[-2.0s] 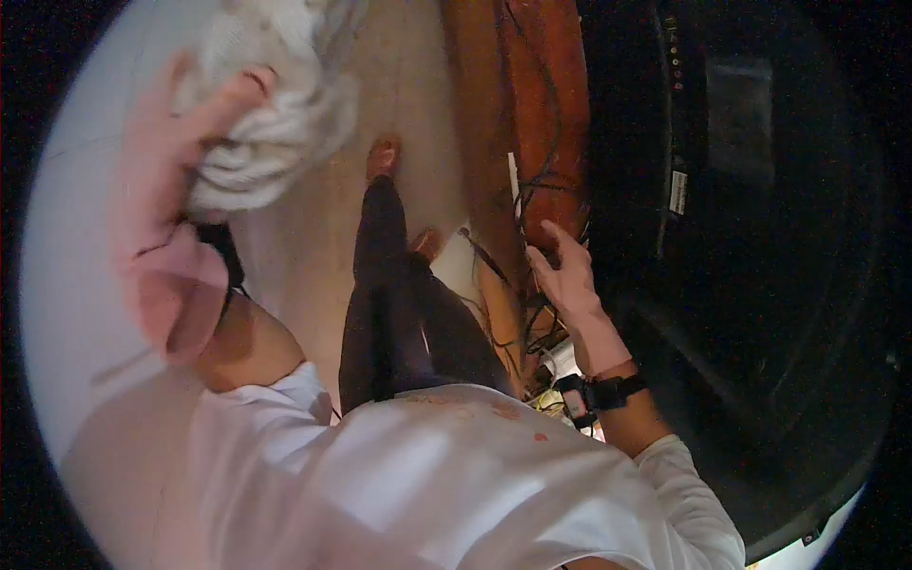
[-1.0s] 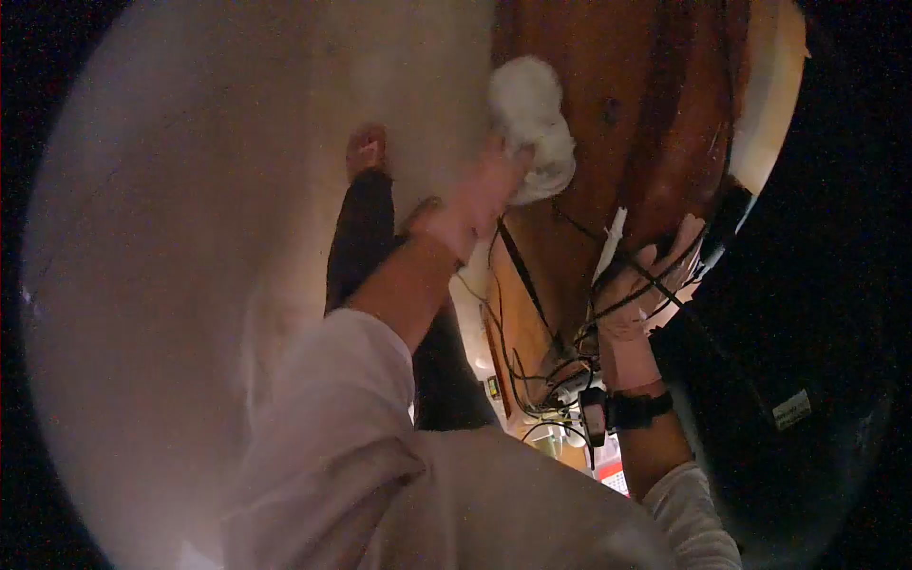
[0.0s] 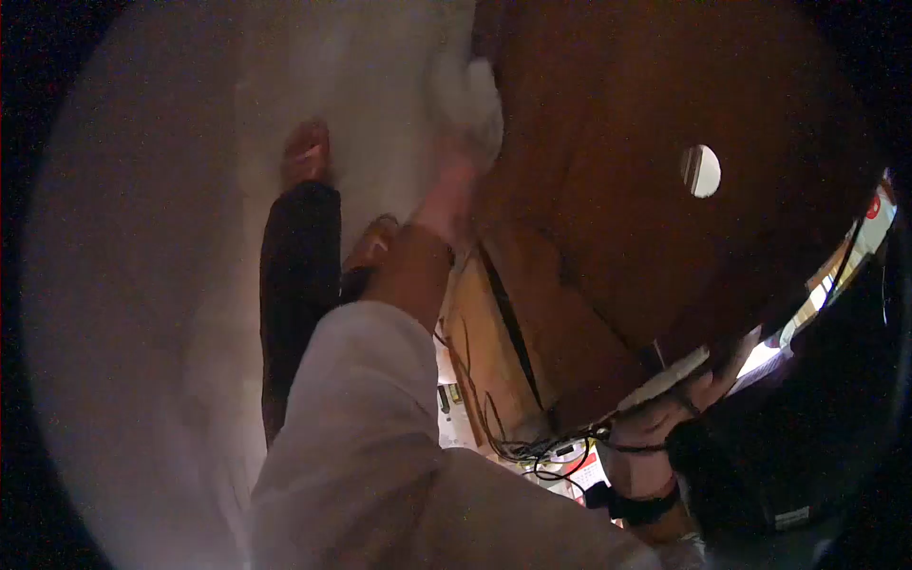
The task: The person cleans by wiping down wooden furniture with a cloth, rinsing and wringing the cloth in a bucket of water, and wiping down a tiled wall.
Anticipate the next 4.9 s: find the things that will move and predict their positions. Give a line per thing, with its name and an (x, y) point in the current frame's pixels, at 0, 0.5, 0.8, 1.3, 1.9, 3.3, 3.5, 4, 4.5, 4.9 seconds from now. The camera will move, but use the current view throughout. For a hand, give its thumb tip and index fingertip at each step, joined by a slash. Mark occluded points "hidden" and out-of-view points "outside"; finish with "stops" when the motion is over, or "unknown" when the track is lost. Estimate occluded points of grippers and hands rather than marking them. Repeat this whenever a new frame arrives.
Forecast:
off-white cleaning cloth: (470, 107) (440, 249) (458, 113) (435, 197) (409, 211) (451, 265) (466, 191) (466, 138) (243, 220) (228, 522)
bunch of black cables: (670, 427) (664, 419) (671, 418) (671, 419) (689, 399) (683, 390) (688, 382) (674, 327) (657, 247) (584, 261)
left hand: (479, 141)/(460, 117) (464, 244)/(460, 221) (473, 144)/(461, 121) (467, 235)/(461, 227) (433, 243)/(411, 231) (486, 290)/(483, 275) (490, 227)/(479, 213) (476, 195)/(470, 163) (197, 258)/(218, 179) unknown
right hand: (722, 356)/(761, 311) (720, 363)/(759, 310) (721, 367)/(759, 310) (718, 376)/(756, 313) (731, 364)/(761, 305) (704, 368)/(749, 316) (707, 361)/(748, 309) (688, 318)/(733, 280) (668, 257)/(716, 234) (666, 360)/(691, 324)

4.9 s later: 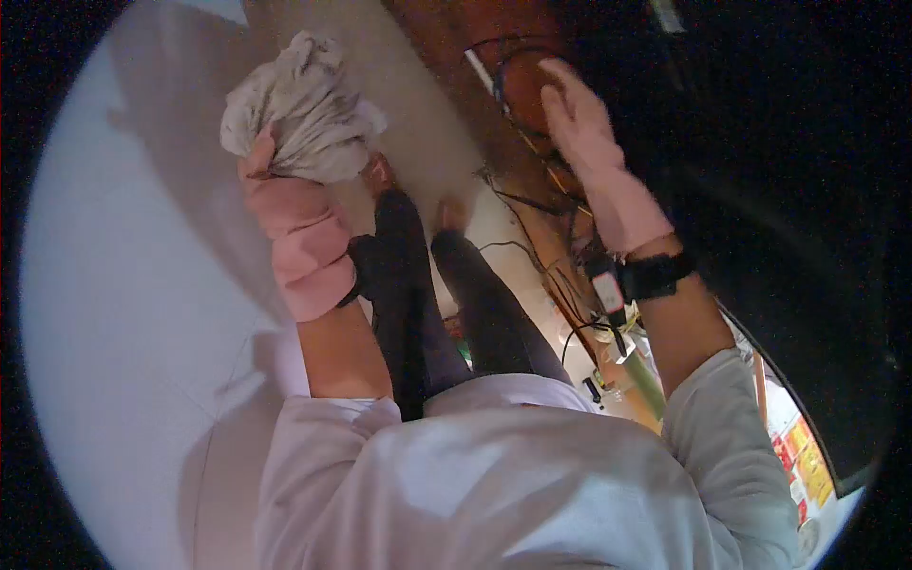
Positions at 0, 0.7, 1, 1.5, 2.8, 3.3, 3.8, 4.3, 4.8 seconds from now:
off-white cleaning cloth: (304, 111) (385, 168) (338, 140) (352, 156) (643, 489) (633, 488) (676, 462) (674, 378) (623, 351)
left hand: (256, 137)/(266, 110) (350, 135)/(382, 119) (302, 133)/(320, 111) (368, 137)/(366, 135) (647, 555)/(641, 532) (644, 538)/(626, 541) (694, 498)/(686, 502) (679, 382)/(684, 371) (620, 366)/(620, 343)
right hand: (544, 90)/(543, 65) (646, 394)/(637, 389) (643, 434)/(626, 441) (629, 470)/(621, 465) (673, 386)/(667, 380) (670, 382)/(664, 376) (669, 400)/(663, 395) (660, 406)/(656, 404) (645, 409)/(640, 406)

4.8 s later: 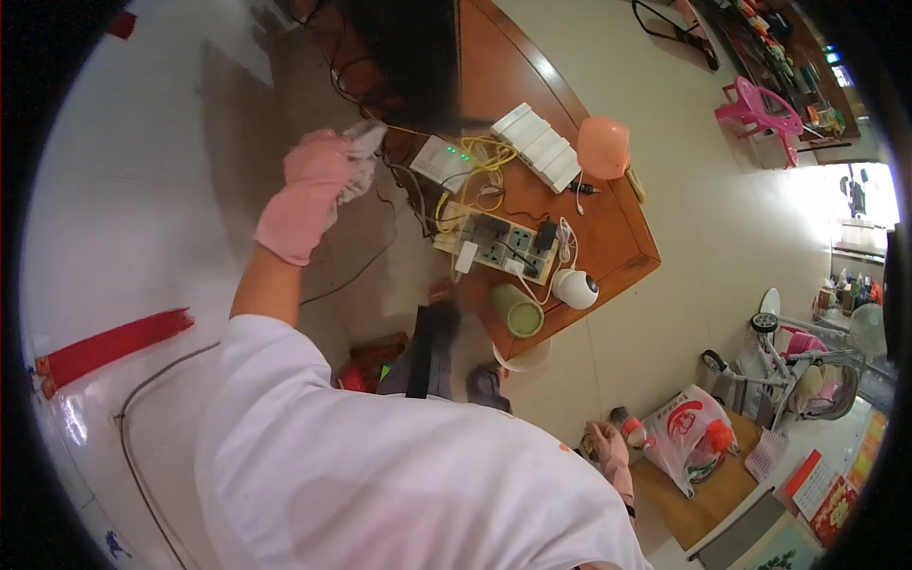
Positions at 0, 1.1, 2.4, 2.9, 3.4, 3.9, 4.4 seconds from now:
off-white cleaning cloth: (356, 157) (409, 291) (434, 235) (417, 208) (416, 209) (420, 216) (420, 262)
left hand: (340, 159)/(344, 143) (396, 285)/(396, 278) (432, 237)/(430, 229) (422, 217)/(415, 204) (417, 207)/(410, 192) (428, 224)/(424, 211) (421, 253)/(415, 244)
right hand: (591, 426)/(589, 428) (507, 362)/(499, 347) (486, 356)/(481, 335) stops

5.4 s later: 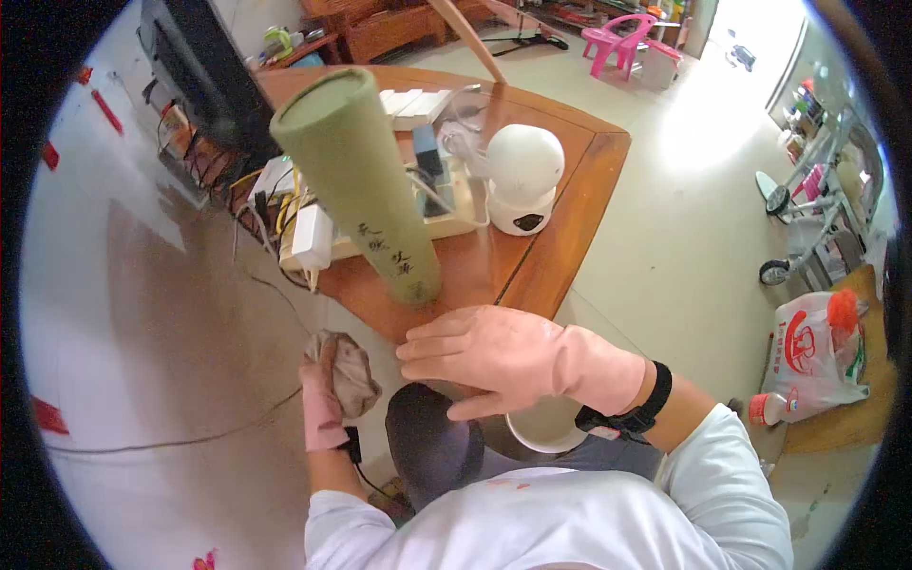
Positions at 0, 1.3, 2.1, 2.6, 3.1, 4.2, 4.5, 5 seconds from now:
off-white cleaning cloth: (346, 373) (317, 302) (361, 324) (319, 331) (345, 306) (429, 364) (438, 365) (458, 386)
left hand: (328, 341)/(324, 338) (323, 290)/(317, 288) (363, 314)/(356, 313) (327, 329)/(319, 317) (346, 296)/(337, 297) (429, 367)/(427, 354) (449, 378)/(451, 366) (464, 398)/(465, 380)
right hand: (459, 411)/(413, 366) (443, 408)/(411, 365) (453, 406)/(424, 363) (453, 408)/(429, 361) (455, 393)/(447, 357) (441, 401)/(410, 356) (453, 393)/(407, 355) (440, 407)/(395, 364)

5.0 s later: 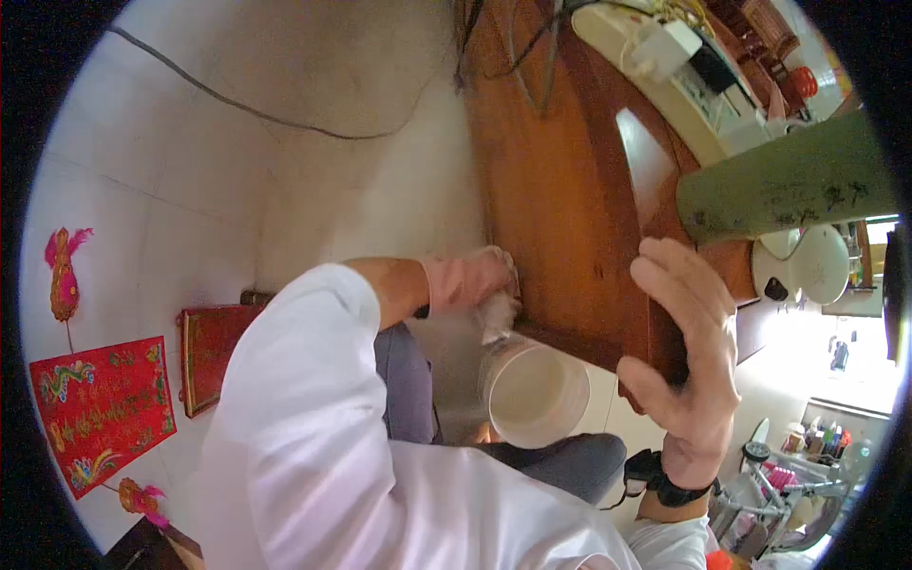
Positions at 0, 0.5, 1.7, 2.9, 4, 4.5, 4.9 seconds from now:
off-white cleaning cloth: (497, 296) (542, 262) (553, 85) (531, 164) (577, 332) (761, 282) (656, 393)
left hand: (492, 312)/(507, 298) (579, 289)/(557, 243) (537, 56)/(529, 33) (582, 170)/(533, 118) (568, 376)/(605, 329) (701, 332)/(736, 290) (628, 449)/(663, 424)

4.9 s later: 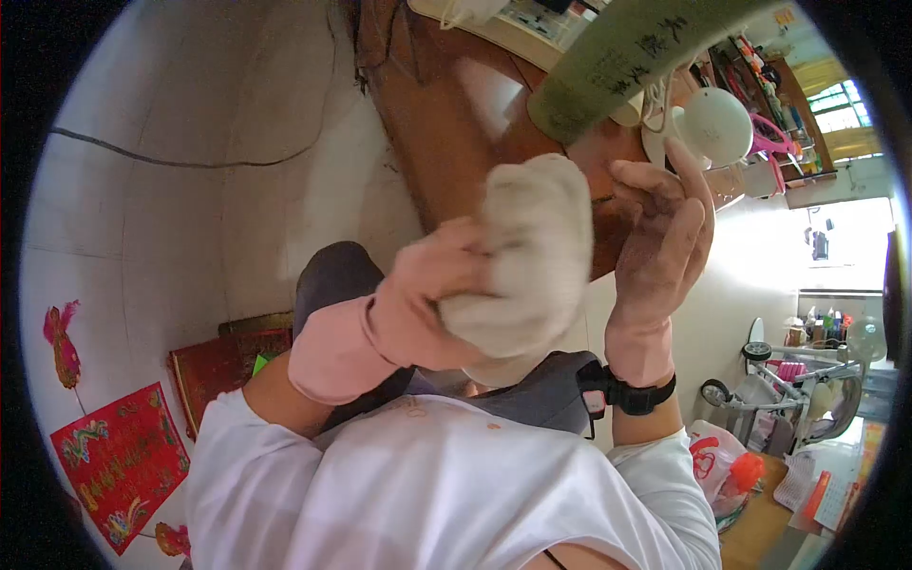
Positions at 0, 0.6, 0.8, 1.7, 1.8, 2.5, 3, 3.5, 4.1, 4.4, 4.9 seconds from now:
off-white cleaning cloth: (527, 264) (414, 245) (394, 139) (425, 257) (427, 259) (408, 239) (356, 154) (381, 111) (361, 140) (365, 79) (364, 75)
left hand: (526, 324)/(543, 289) (424, 210)/(422, 200) (393, 101)/(399, 95) (436, 262)/(436, 260) (437, 274)/(436, 273) (430, 261)/(427, 255) (362, 140)/(358, 139) (389, 114)/(384, 106) (361, 132)/(365, 124) (364, 64)/(364, 61) (367, 75)/(368, 70)
right hand: (704, 203)/(670, 145) (670, 197)/(619, 142) (670, 205)/(617, 147) (647, 195)/(613, 145) (640, 191)/(609, 145) (634, 191)/(598, 150) (621, 186)/(606, 155) (568, 189)/(623, 148) (561, 174)/(610, 136) (548, 147)/(594, 108) (554, 124)/(597, 97)

